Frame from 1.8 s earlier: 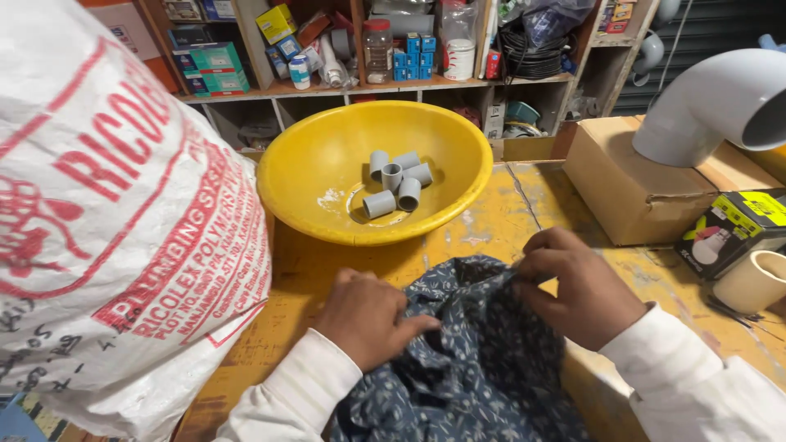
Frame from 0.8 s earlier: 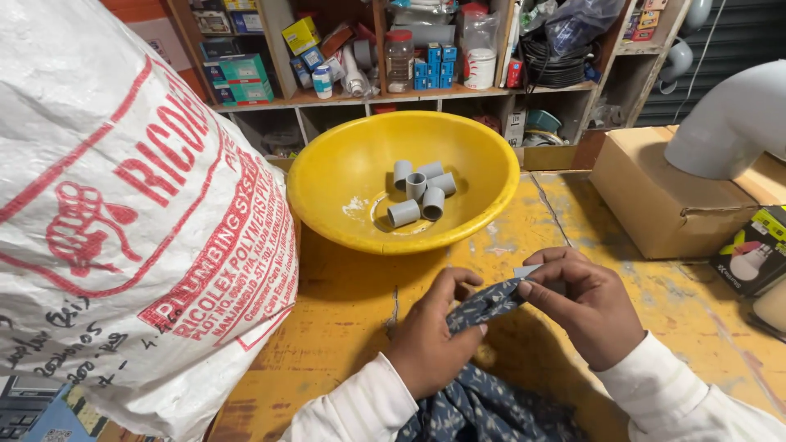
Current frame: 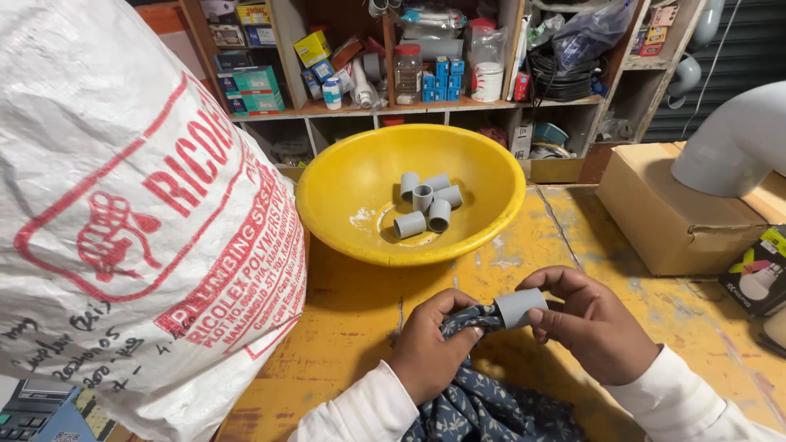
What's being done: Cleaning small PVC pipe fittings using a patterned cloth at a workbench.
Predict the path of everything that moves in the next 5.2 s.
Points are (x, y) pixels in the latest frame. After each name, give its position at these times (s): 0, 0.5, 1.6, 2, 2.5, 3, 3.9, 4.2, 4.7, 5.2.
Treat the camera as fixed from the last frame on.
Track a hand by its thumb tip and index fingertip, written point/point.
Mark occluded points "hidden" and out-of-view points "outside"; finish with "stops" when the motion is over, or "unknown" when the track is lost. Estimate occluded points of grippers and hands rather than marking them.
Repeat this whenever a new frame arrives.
dark blue patterned cloth: (481, 399) (479, 405) (490, 369) (528, 327) (602, 302) (544, 299) (552, 347) (487, 386) (496, 369) (470, 410)
small grey PVC coupling: (521, 307) (500, 312) (485, 314) (490, 324) (497, 326) (486, 306) (621, 253) (530, 307) (564, 312) (517, 341)
left hand: (480, 331)/(480, 317) (481, 332)/(482, 319) (489, 334)/(471, 306) (492, 344)/(483, 316) (497, 345)/(483, 314) (485, 335)/(474, 294) (501, 426)/(475, 402) (488, 324)/(450, 319) (505, 386)/(497, 351) (490, 362)/(475, 322)
right hand: (537, 314)/(526, 288) (537, 314)/(518, 302) (580, 300)/(569, 285) (551, 331)/(534, 298) (552, 333)/(534, 283) (586, 288)/(592, 268) (633, 258)/(626, 238) (568, 291)/(546, 282) (595, 305)/(575, 286) (545, 329)/(523, 314)

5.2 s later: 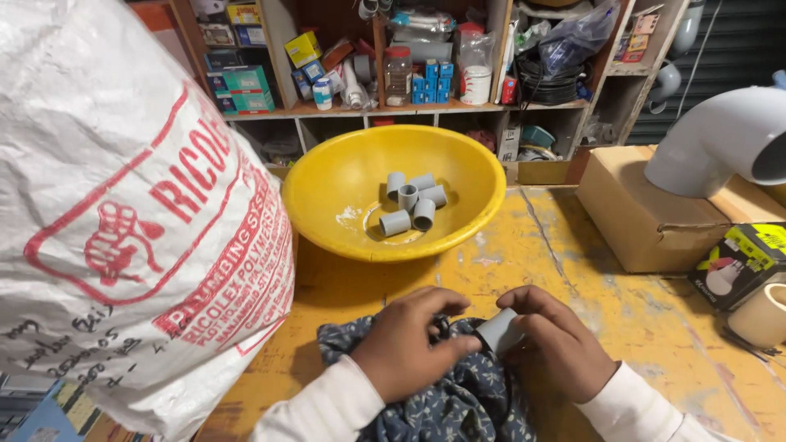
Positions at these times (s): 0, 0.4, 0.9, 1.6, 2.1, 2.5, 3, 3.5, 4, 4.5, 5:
small grey PVC coupling: (501, 330) (538, 306) (519, 317) (497, 331) (494, 328) (486, 330) (488, 333) (503, 317) (492, 324) (504, 320) (483, 335)
left hand: (475, 347)/(462, 310) (477, 365)/(477, 341) (478, 372)/(475, 352) (481, 364)/(470, 351) (485, 363)/(467, 313) (482, 351)/(487, 310) (480, 355)/(489, 316) (486, 338)/(485, 304) (480, 344)/(481, 315) (471, 340)/(485, 313) (465, 332)/(459, 321)
right hand: (528, 319)/(508, 304) (563, 302)/(544, 287) (542, 311)/(523, 297) (506, 351)/(499, 341) (499, 349)/(497, 346) (487, 360)/(485, 329) (485, 367)/(485, 349) (491, 346)/(491, 323) (485, 357)/(485, 324) (494, 358)/(488, 334) (512, 332)/(490, 334)

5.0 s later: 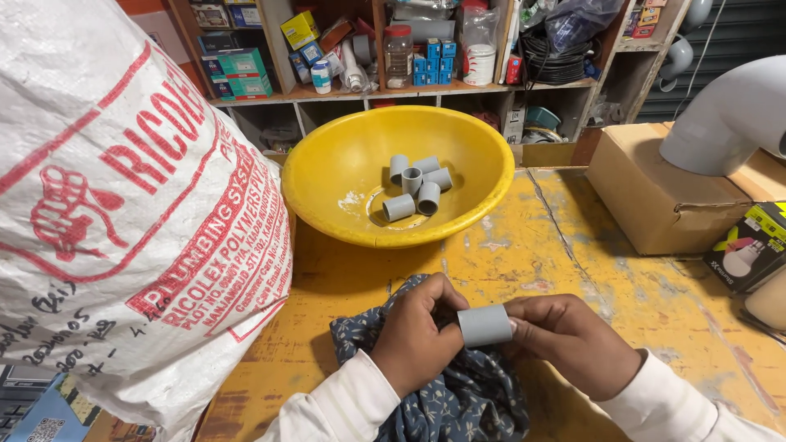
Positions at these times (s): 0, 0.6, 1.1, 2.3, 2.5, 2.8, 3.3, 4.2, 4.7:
dark blue patterned cloth: (448, 390) (445, 395) (431, 371) (497, 305) (543, 282) (509, 274) (483, 281) (480, 303) (516, 299)
small grey PVC coupling: (485, 325) (482, 327) (466, 315) (467, 318) (460, 315) hidden hidden hidden (449, 295)
left hand: (466, 323)/(459, 312) (488, 349)/(481, 315) (472, 336)/(463, 302) (475, 340)/(465, 308) (470, 333)/(460, 301) (472, 312)/(475, 299) (465, 304)/(472, 287) (466, 309)/(475, 291) (429, 275)/(447, 285)
right hand: (515, 321)/(492, 323) (517, 326)/(512, 325) (539, 309)/(543, 272) (527, 316)/(524, 280) (592, 270)/(582, 259) (547, 294)/(546, 263) (518, 291)/(512, 281) (495, 319)/(499, 303) (532, 297)/(523, 284)

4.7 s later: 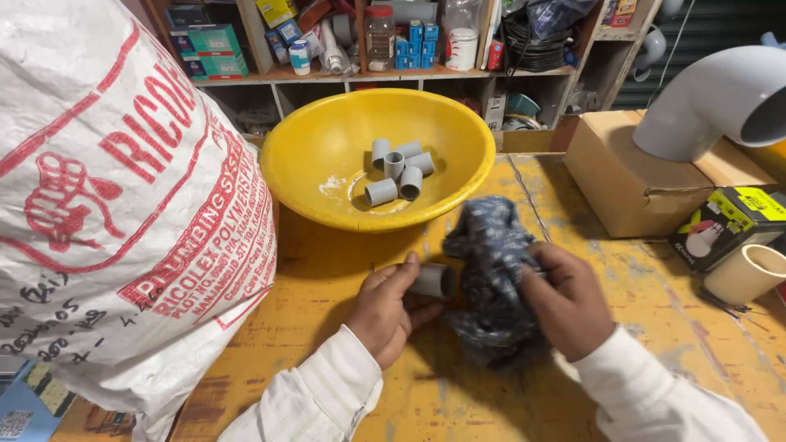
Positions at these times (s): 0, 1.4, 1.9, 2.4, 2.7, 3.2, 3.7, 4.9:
dark blue patterned cloth: (495, 282) (444, 337) (235, 237) (415, 296) (426, 277) (431, 310) (454, 340) (489, 313)
small grey PVC coupling: (430, 280) (709, 278) (662, 320) hidden hidden hidden hidden hidden
small grey PVC coupling: (381, 193) (381, 193) (381, 193) (381, 193) (360, 193) (432, 202) (414, 268) (427, 270)
left hand: (410, 260)/(427, 270) (451, 313)/(434, 299) (233, 218)/(231, 216) (419, 294)/(403, 294) (458, 319)/(442, 309) (418, 261)/(424, 268) (389, 255)/(405, 242) (402, 262)/(423, 263)
right hand: (510, 280)/(502, 267) (704, 288)/(723, 252) (692, 310)/(707, 298) (544, 245)/(544, 226) (371, 198)/(345, 178) (423, 217)/(423, 172) (475, 355)/(472, 316) (514, 278)/(519, 286)

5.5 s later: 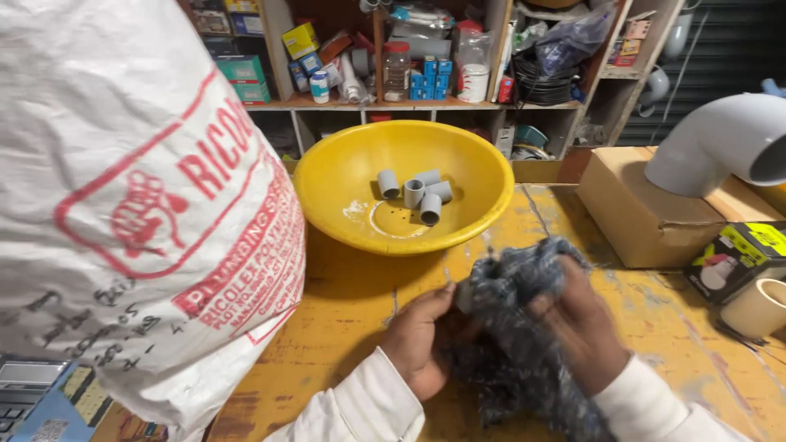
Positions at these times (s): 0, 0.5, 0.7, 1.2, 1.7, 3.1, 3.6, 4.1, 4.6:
dark blue patterned cloth: (522, 331) (544, 354) (577, 359) (505, 348) (506, 349) (502, 365) (500, 365) (511, 351) (504, 373)
small grey PVC coupling: (469, 296) (544, 292) (571, 278) (518, 281) (523, 272) (495, 288) (490, 298) hidden hidden
left hand: (451, 292)/(470, 289) (479, 306)/(476, 308) (484, 349)/(478, 351) (448, 297)/(460, 264) (461, 328)/(473, 302) (464, 316)/(475, 285) (462, 307)/(471, 282) (445, 289)/(451, 298) (474, 315)/(462, 312)
right hand: (530, 299)/(519, 280) (554, 300)/(545, 276) (559, 296)/(549, 271) (566, 293)/(538, 278) (562, 286)/(532, 276) (543, 299)/(513, 279) (515, 315)/(502, 290) (562, 276)/(514, 277) (495, 337)/(495, 304)

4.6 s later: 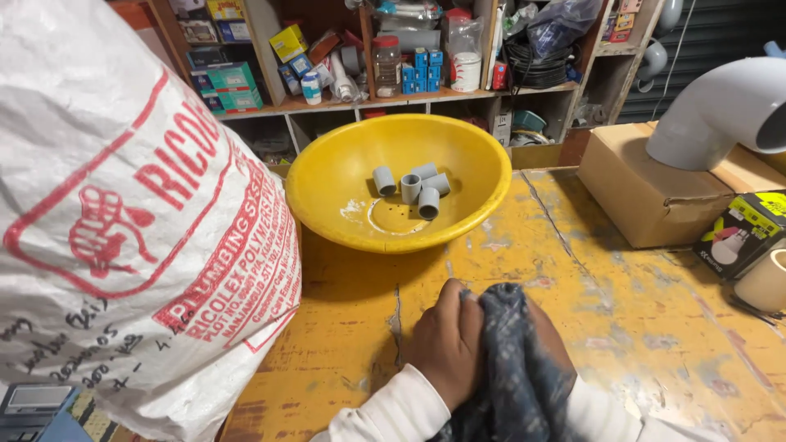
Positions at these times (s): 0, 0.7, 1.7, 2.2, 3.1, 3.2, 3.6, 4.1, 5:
dark blue patterned cloth: (510, 362) (504, 349) (543, 344) (485, 366) (470, 369) (475, 372) (545, 350) (491, 384) (504, 393)
small grey PVC coupling: hidden hidden (464, 282) (471, 313) (472, 317) (472, 313) (460, 299) (475, 331) (487, 320)
left hand: (476, 304)/(464, 303) (480, 338)/(481, 297) (440, 276)/(458, 258) (456, 279)/(473, 307) (467, 288)/(478, 316) (466, 284)/(480, 311) (437, 269)/(456, 307) (475, 290)/(478, 320) (472, 280)/(466, 293)
right hand: (499, 327)/(497, 292) (505, 302)/(501, 278) (545, 270)/(524, 269) (510, 352)/(494, 336) (518, 368)/(489, 344) (513, 357)/(483, 331) (503, 328)/(505, 309) (517, 344)/(500, 321) (513, 331)/(489, 301)

